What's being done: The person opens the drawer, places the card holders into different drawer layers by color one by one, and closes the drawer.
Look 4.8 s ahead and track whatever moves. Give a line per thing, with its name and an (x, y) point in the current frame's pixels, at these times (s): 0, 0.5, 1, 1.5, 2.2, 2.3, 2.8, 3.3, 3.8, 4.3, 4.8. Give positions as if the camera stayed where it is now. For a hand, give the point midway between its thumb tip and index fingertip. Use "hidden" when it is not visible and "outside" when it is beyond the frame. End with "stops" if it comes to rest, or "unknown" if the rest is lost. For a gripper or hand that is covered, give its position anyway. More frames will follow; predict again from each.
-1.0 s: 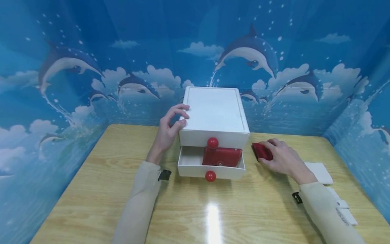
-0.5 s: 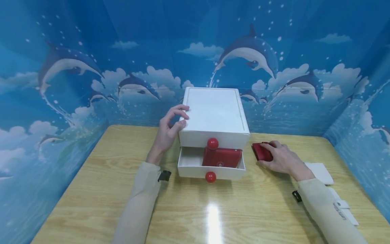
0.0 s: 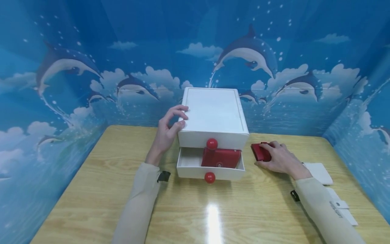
red card holder: (262, 152) (262, 152) (264, 150) (269, 151) (269, 153) (269, 153) (268, 156) (264, 157) (243, 154) (224, 155) (224, 156)
right hand: (258, 154) (261, 152) (265, 155) (270, 152) (269, 153) (270, 154) (273, 158) (273, 161) (256, 158) (235, 158) (235, 161)

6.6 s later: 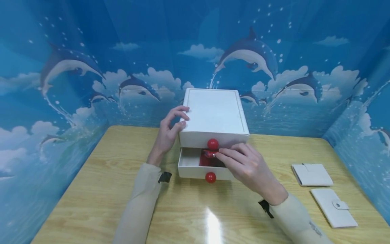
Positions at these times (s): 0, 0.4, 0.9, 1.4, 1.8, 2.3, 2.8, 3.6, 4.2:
right hand: (219, 158) (219, 162) (219, 167) (217, 176) (214, 183) (213, 183) (214, 182) stops

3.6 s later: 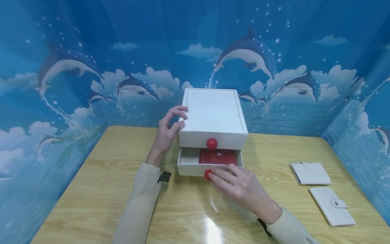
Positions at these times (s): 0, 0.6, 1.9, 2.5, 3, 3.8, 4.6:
white drawer with red knob: (210, 166) (210, 165) (210, 161) (210, 159) (210, 158) (211, 156) (211, 155)
right hand: (212, 179) (211, 179) (211, 173) (212, 171) (212, 169) (212, 166) (212, 164)

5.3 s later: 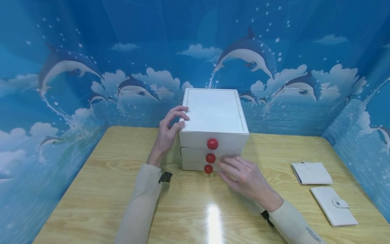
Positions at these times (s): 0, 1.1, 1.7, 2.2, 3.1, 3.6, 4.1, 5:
right hand: (218, 172) (209, 181) (207, 179) (207, 179) (206, 178) (206, 179) (208, 176) (208, 176)

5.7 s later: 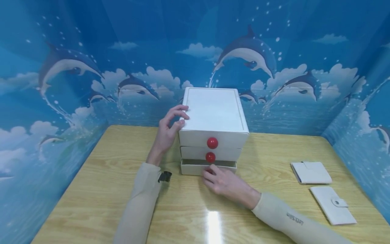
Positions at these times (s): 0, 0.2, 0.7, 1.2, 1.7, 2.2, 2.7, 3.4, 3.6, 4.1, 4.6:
white drawer with red knob: (208, 168) (208, 169) (209, 169) (209, 170) (209, 171) (209, 172) (209, 174) (209, 175) stops
right hand: (208, 178) (208, 179) (208, 180) (208, 181) (209, 183) (208, 185) (208, 189) (207, 193) (207, 195) stops

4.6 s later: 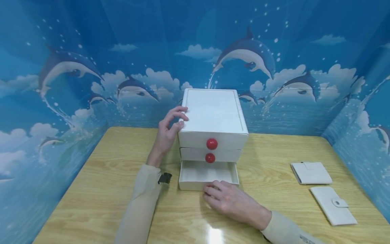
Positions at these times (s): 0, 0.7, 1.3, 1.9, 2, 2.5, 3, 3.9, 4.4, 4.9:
right hand: (206, 197) (210, 195) (224, 184) (233, 179) (235, 177) (245, 174) (255, 172) (269, 173) (280, 171) (297, 173)

